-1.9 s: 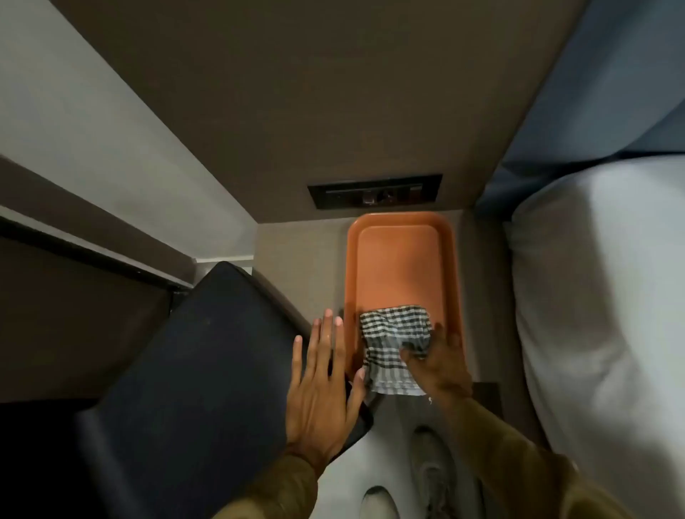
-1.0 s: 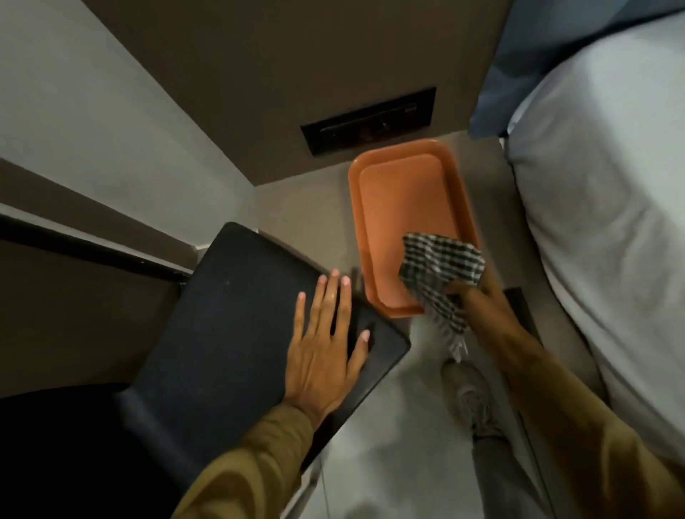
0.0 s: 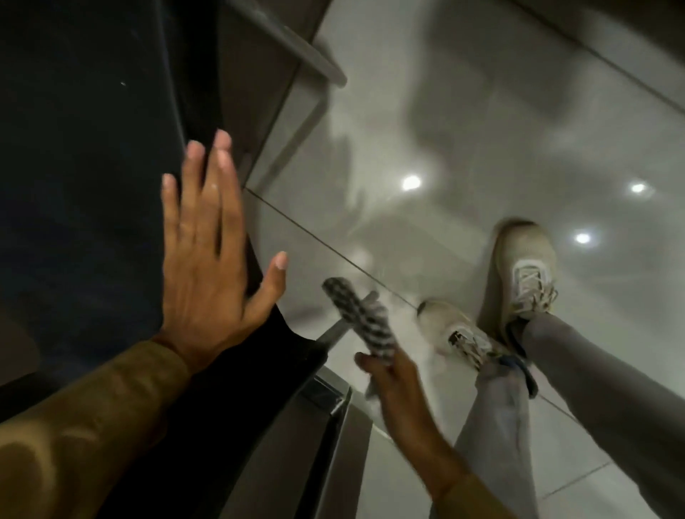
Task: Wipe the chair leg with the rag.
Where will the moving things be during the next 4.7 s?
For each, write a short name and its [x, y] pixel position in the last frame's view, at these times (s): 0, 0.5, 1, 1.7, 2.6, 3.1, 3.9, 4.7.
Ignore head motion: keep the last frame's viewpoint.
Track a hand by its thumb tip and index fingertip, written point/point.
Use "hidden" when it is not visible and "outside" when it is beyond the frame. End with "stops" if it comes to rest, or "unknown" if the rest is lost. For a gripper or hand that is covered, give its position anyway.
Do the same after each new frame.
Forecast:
black and white checkered rag: [364, 319] [343, 310] [337, 310] [350, 305] [322, 326] [330, 325] [333, 315] [351, 301]
left hand: [278, 240]/[206, 157] [274, 228]/[208, 156] [269, 227]/[210, 154] [270, 229]/[215, 154] [269, 231]/[215, 150] [263, 229]/[206, 149] [264, 229]/[213, 150] [265, 230]/[220, 153]
right hand: [340, 351]/[349, 329] [356, 304]/[346, 296] [348, 298]/[353, 284] [350, 297]/[340, 295] [334, 343]/[328, 314] [346, 324]/[326, 319] [344, 319]/[336, 296] [360, 293]/[357, 283]

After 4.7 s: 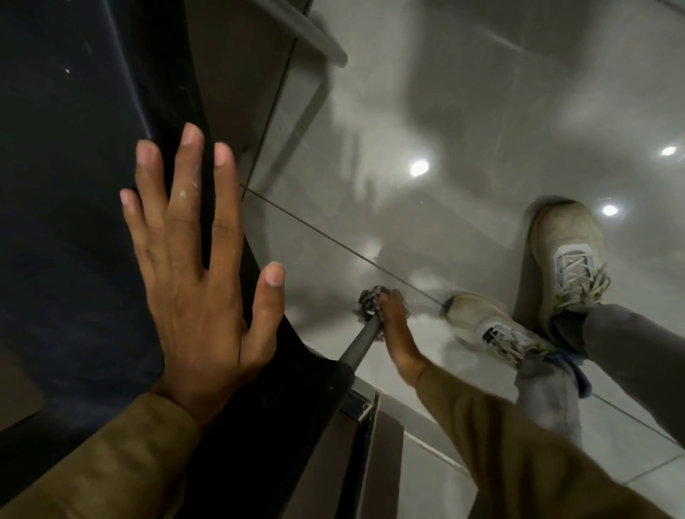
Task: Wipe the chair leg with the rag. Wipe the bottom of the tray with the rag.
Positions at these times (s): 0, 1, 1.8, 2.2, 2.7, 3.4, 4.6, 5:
black and white checkered rag: [374, 305] [352, 343] [355, 342] [392, 263] outside outside outside outside
left hand: [269, 244]/[204, 150] [268, 245]/[207, 149] [264, 252]/[210, 150] [254, 225]/[201, 101] outside outside outside outside
right hand: [382, 296]/[378, 285] [365, 362]/[366, 329] [362, 379]/[358, 344] [404, 246]/[390, 253] outside outside outside outside

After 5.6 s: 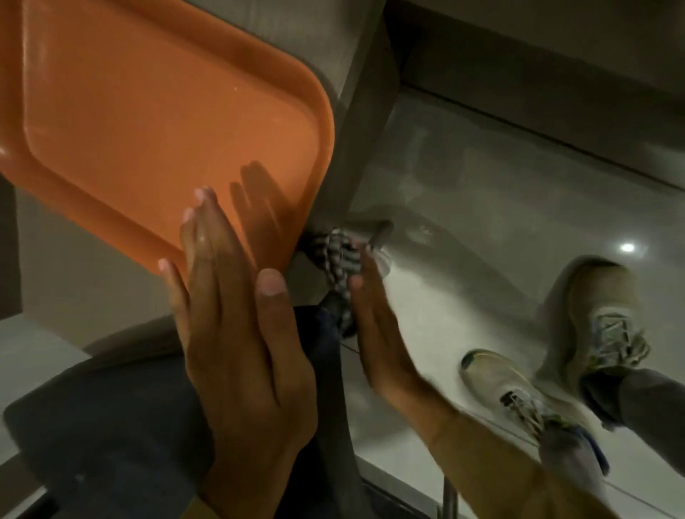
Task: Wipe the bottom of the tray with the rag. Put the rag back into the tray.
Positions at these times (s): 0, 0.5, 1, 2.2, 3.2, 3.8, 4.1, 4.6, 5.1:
black and white checkered rag: [342, 262] [355, 303] [338, 316] [343, 250] [352, 230] [352, 319] [227, 208] [65, 172] [149, 169]
left hand: [247, 275]/[199, 202] [251, 273]/[195, 200] [248, 277]/[181, 206] [251, 269]/[197, 197] [256, 277]/[207, 203] [242, 273]/[195, 211] outside/[158, 172] [36, 234]/[67, 219] [145, 231]/[102, 224]
right hand: [353, 271]/[348, 234] [332, 355]/[309, 332] [339, 305]/[324, 281] [361, 252]/[357, 224] [365, 233]/[373, 219] [362, 294]/[333, 282] [225, 173]/[217, 101] outside [170, 126]/[132, 58]

